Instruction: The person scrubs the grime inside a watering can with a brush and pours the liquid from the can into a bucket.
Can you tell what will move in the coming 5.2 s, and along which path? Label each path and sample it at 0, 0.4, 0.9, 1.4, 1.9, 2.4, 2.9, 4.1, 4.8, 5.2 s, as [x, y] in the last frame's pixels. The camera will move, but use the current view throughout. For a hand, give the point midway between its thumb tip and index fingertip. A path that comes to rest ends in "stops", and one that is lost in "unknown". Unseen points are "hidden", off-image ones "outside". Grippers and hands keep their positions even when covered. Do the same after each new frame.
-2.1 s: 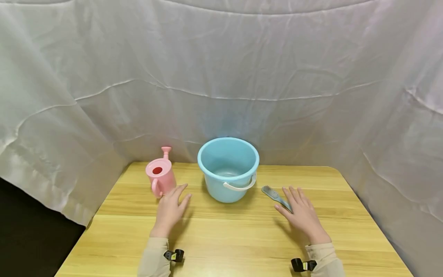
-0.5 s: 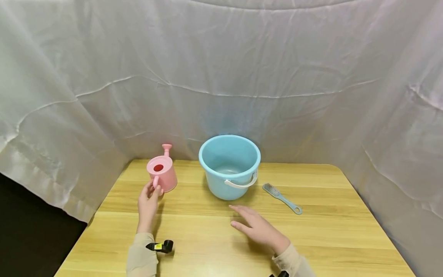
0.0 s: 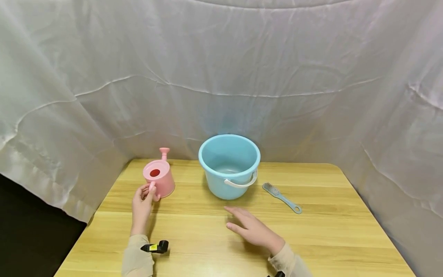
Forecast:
pink watering can: [159, 178] [156, 182] [153, 186] [152, 190] [154, 194] [160, 198] [167, 202] [196, 212] [222, 217] [235, 221]
left hand: [155, 185] [146, 188] [140, 190] [136, 193] [138, 195] [143, 198] [149, 202] [178, 211] [205, 216] [217, 219]

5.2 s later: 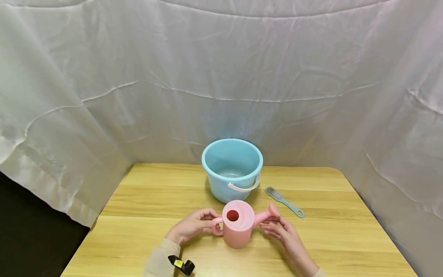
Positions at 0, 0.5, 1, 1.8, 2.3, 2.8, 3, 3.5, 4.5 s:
left hand: [220, 222] [229, 224] stops
right hand: [269, 219] [280, 220] [293, 207] [301, 201] [301, 203] [298, 209] stops

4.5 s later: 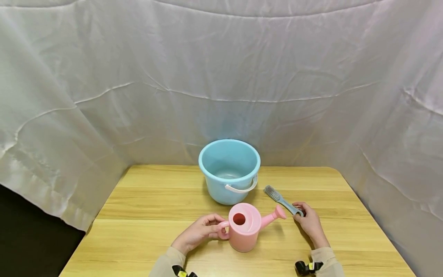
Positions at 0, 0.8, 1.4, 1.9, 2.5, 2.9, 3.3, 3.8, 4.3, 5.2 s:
light blue scrub brush: [283, 201] [284, 200] [287, 197] [291, 189] [296, 182] [297, 180] [295, 184] [282, 197] [265, 207] [250, 211]
right hand: [295, 210] [295, 206] [299, 201] [303, 195] [311, 188] [314, 187] [314, 189] [303, 196] [281, 202] [256, 202]

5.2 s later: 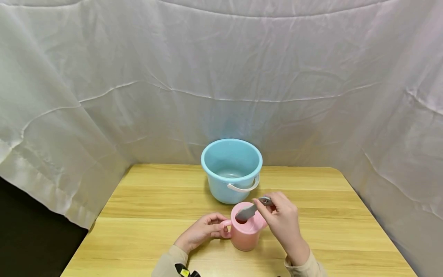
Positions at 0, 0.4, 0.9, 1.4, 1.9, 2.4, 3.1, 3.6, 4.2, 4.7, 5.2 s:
light blue scrub brush: [253, 209] [247, 208] [243, 210] [245, 206] [246, 212] stops
right hand: [258, 201] [250, 197] [244, 196] [242, 204] [241, 213] [243, 212] [246, 206] [243, 208] [241, 211] [243, 210] [245, 207]

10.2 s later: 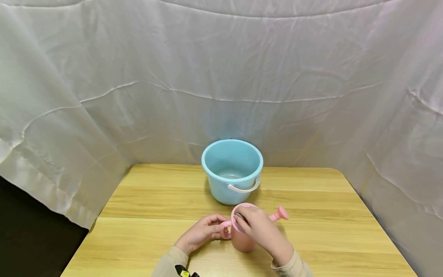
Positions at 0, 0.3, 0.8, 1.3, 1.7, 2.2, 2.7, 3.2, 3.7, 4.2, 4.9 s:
right hand: [237, 217] [235, 214] [239, 209] [235, 214] [234, 218] [236, 213] [241, 208] [236, 213] [238, 211] [242, 206] [235, 212]

